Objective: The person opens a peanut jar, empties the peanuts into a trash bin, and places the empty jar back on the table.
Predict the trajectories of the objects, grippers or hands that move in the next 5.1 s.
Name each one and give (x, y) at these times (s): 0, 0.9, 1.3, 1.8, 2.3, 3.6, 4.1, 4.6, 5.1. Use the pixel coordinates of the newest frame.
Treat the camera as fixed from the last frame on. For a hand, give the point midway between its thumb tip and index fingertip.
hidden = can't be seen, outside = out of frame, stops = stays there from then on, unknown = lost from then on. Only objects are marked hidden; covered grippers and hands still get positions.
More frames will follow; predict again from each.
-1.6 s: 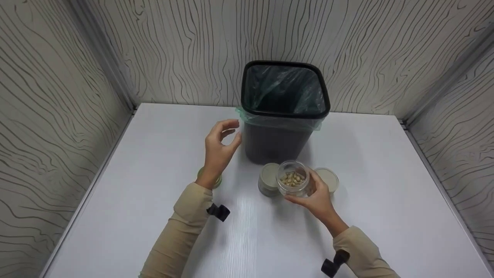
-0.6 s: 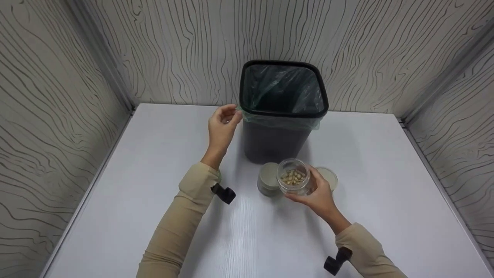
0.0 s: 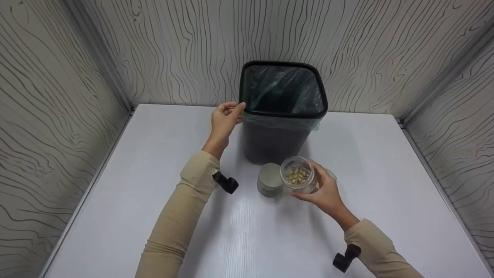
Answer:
clear plastic peanut jar: (299, 175) (308, 166) (313, 153) (322, 134) (336, 120) (343, 96) (339, 92) (337, 89) (333, 91)
right hand: (304, 183) (313, 173) (319, 162) (328, 144) (341, 130) (349, 106) (350, 98) (348, 95) (347, 91)

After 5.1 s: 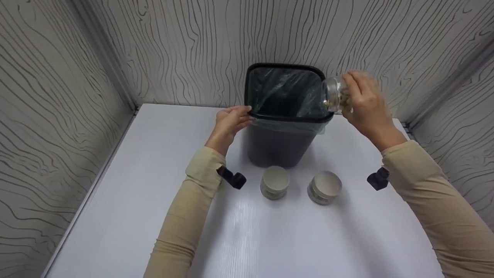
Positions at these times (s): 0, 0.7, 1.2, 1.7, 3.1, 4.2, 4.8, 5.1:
clear plastic peanut jar: (340, 95) (339, 93) (338, 90) (334, 94) (330, 90) (324, 91) (324, 92) (327, 89)
right hand: (353, 96) (352, 95) (351, 91) (348, 92) (344, 86) stops

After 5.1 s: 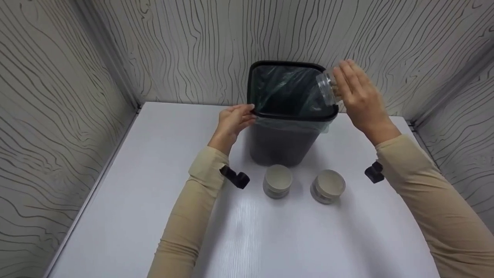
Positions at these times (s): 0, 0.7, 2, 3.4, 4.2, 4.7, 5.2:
clear plastic peanut jar: (331, 87) (328, 90) (322, 94) (323, 94) (328, 92) (334, 91) (338, 92)
right hand: (346, 84) (341, 88) (335, 88) (335, 93) (341, 89) (350, 85) (354, 91)

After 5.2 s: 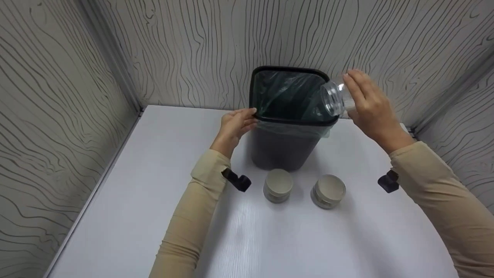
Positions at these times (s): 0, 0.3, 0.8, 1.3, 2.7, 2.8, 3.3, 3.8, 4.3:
clear plastic peanut jar: (338, 97) (339, 98) (342, 100) (343, 104) (342, 122) (343, 125) (342, 134) (334, 143) (327, 152)
left hand: (261, 117) (261, 117) (261, 117) (261, 117) (260, 117) (259, 117) (253, 121) (249, 129) (246, 133)
right hand: (354, 97) (354, 100) (356, 102) (356, 108) (351, 128) (351, 130) (348, 139) (341, 148) (334, 157)

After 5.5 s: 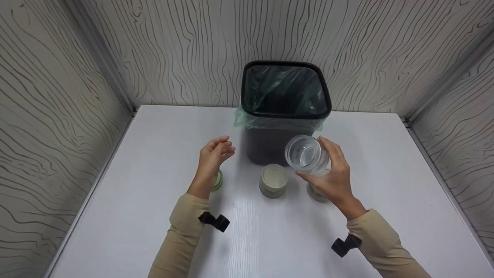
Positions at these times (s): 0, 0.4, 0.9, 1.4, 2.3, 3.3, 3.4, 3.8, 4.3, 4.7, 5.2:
clear plastic peanut jar: (307, 156) (302, 161) (293, 172) (283, 179) (267, 187) (253, 186) (253, 185) (249, 183) (245, 184) stops
left hand: (234, 147) (230, 155) (225, 164) (222, 173) (219, 185) (216, 187) stops
right hand: (313, 162) (308, 167) (298, 179) (290, 186) (272, 194) (258, 193) (257, 192) (254, 191) (250, 191) stops

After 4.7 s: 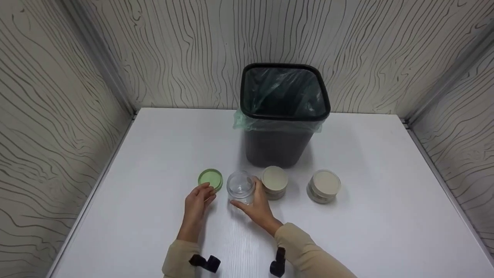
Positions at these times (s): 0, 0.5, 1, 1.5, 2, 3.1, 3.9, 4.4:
right hand: (247, 195) (246, 193) (246, 191) (244, 190) (245, 189) (249, 200) (251, 210) (261, 209)

